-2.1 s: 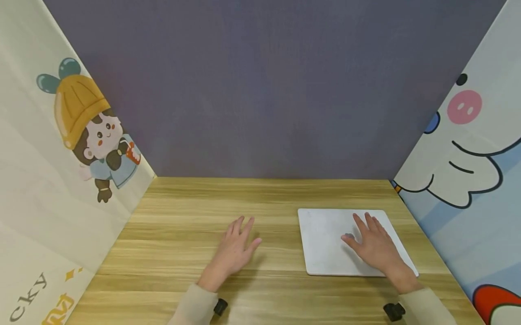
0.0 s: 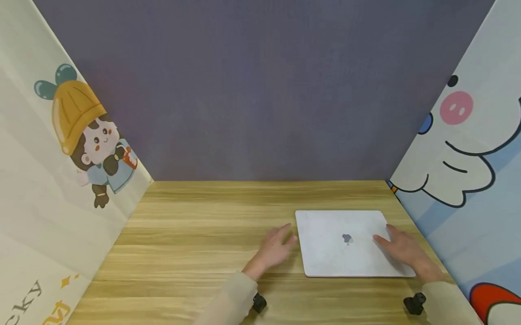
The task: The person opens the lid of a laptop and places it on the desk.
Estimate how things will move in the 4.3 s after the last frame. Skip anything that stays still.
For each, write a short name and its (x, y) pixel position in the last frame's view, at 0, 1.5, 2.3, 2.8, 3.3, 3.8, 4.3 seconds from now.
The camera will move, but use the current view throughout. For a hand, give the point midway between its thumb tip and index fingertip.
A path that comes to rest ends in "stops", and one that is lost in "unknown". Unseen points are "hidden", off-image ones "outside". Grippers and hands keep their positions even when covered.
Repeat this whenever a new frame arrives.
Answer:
silver laptop: (353, 242) (352, 243) (353, 243) (350, 244) (344, 245) (335, 243) (325, 243)
left hand: (295, 231) (313, 239) (308, 237) (303, 240) (298, 238) (289, 235) (279, 236)
right hand: (388, 232) (392, 233) (395, 234) (395, 240) (390, 243) (382, 242) (372, 240)

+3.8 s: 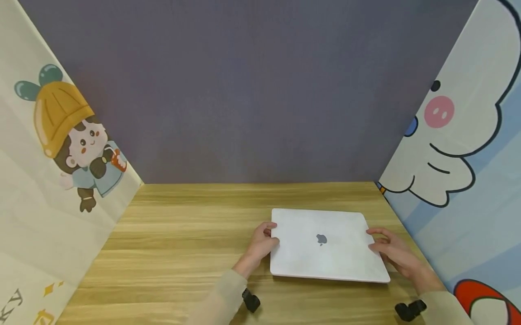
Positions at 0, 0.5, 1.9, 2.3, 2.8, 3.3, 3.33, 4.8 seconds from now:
silver laptop: (325, 244) (315, 244) (277, 244) (272, 242) stops
left hand: (280, 236) (270, 238) (234, 239) (229, 239) (227, 239) (228, 239) (228, 239) (232, 247)
right hand: (371, 241) (361, 240) (321, 239) (316, 237) (313, 238) (313, 240) (313, 241) (311, 252)

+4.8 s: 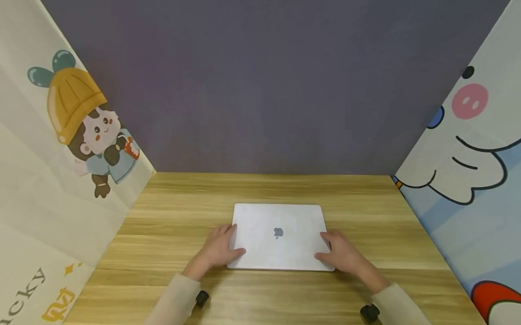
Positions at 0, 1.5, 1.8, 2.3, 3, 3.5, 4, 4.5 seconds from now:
left hand: (241, 239) (240, 249) unknown

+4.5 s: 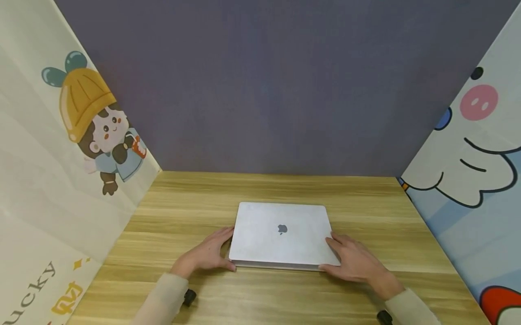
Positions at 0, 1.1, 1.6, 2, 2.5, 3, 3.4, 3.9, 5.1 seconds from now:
right hand: (326, 255) (328, 251) (329, 245) (329, 235) (329, 223) (329, 215) (329, 210) (330, 204) (341, 191)

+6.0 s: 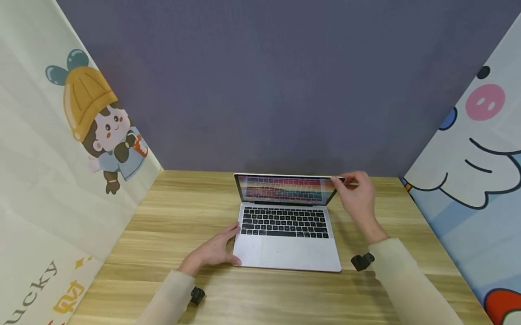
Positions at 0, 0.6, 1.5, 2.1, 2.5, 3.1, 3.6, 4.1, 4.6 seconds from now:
right hand: (341, 179) (338, 172) (336, 163) (335, 158) (334, 157) (333, 154) stops

